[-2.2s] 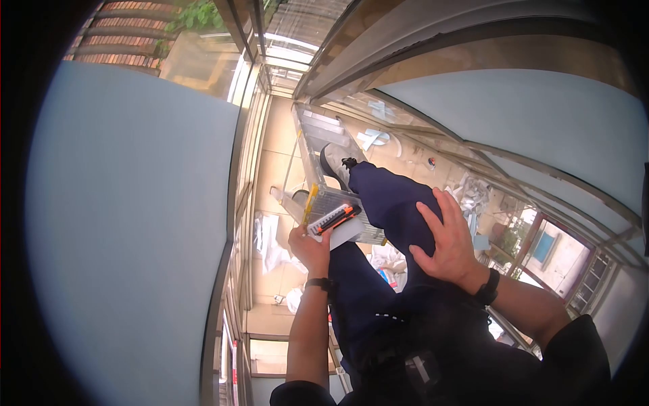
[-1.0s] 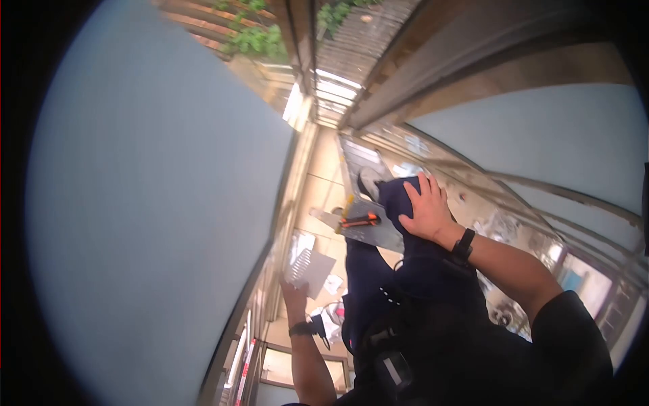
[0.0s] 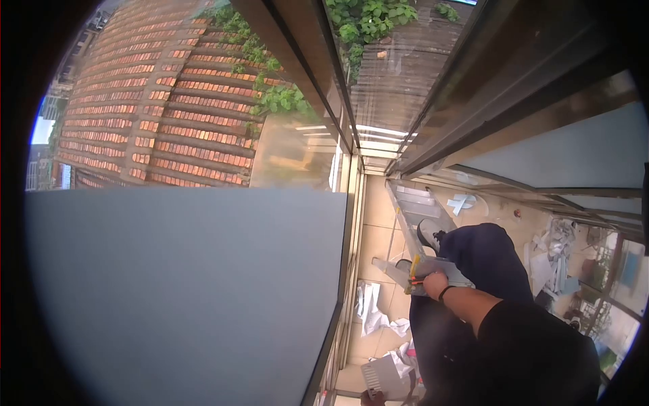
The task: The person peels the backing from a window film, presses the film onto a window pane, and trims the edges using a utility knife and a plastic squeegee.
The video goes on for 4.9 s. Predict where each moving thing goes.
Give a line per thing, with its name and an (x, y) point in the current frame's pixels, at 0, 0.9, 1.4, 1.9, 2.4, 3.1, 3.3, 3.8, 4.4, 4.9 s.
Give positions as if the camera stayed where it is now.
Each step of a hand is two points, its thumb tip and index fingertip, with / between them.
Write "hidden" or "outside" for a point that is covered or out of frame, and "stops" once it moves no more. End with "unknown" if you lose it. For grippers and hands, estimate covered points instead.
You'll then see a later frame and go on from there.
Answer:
white plastic squeegee: (383, 376) outside outside hidden hidden hidden hidden hidden hidden hidden
orange and black utility knife: (422, 280) (428, 270) (439, 252) (389, 228) (434, 214) (410, 194) (416, 201) (425, 199) (435, 203) (434, 204)

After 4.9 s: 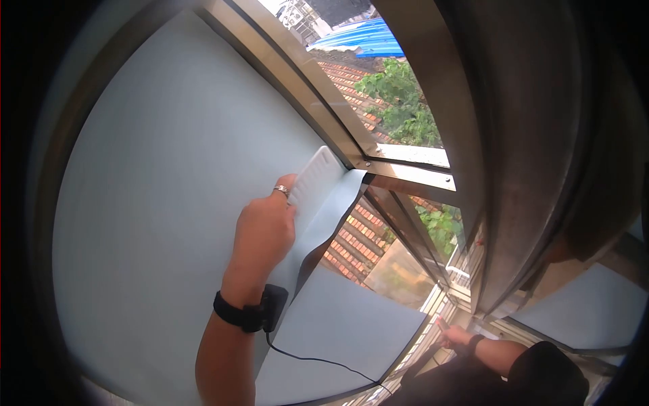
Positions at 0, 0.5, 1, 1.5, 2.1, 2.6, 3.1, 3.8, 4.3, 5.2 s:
white plastic squeegee: (316, 188) (271, 242) (218, 291) (201, 351) (193, 381) (193, 401) outside outside outside outside
orange and black utility knife: (444, 329) (441, 329) (444, 330) (440, 334) (397, 346) (210, 403) outside outside outside outside
left hand: (289, 207)/(291, 177) (243, 267)/(241, 238) (199, 317)/(192, 304) (187, 366)/(181, 363) (181, 391)/(175, 389) outside outside outside outside outside
right hand: (440, 337)/(440, 338) (440, 334)/(438, 334) (441, 339)/(441, 339) (437, 340)/(437, 344) (399, 352)/(400, 349) outside/(205, 399) outside outside outside (183, 405)/(183, 398)

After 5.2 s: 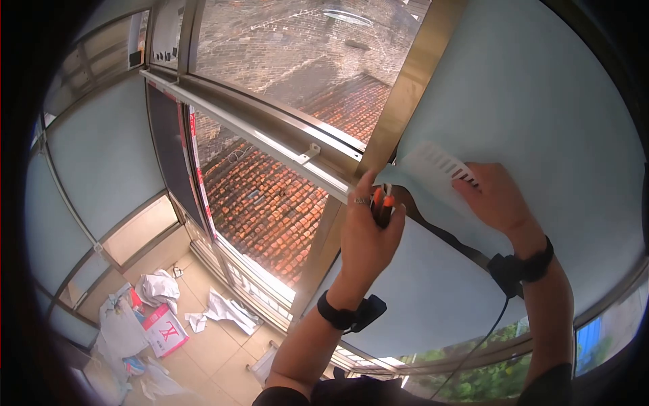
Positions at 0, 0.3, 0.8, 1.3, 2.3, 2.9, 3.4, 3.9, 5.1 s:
orange and black utility knife: (381, 210) (378, 194) (385, 173) (363, 180) (334, 337) (316, 358) (319, 359) (309, 327) (365, 159)
left hand: (399, 210)/(373, 178) (395, 201)/(382, 191) (394, 188)/(383, 188) (385, 190)/(373, 189) (346, 336)/(345, 321) (320, 345)/(324, 345) (328, 354)/(329, 347) (323, 332)/(322, 321) (379, 163)/(371, 176)

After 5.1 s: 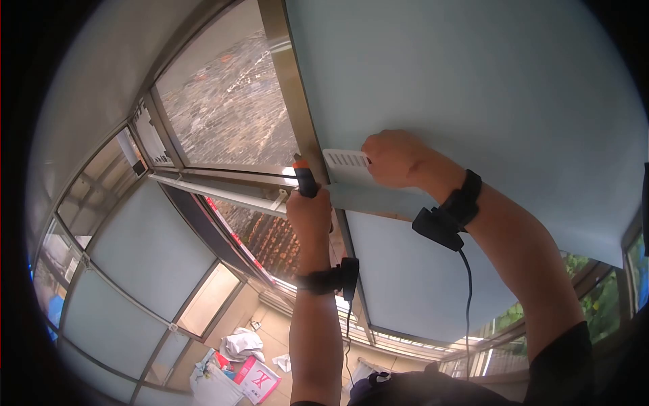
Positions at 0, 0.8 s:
orange and black utility knife: (307, 188) (280, 221)
left hand: (319, 185)/(320, 197) (277, 217)/(284, 209)

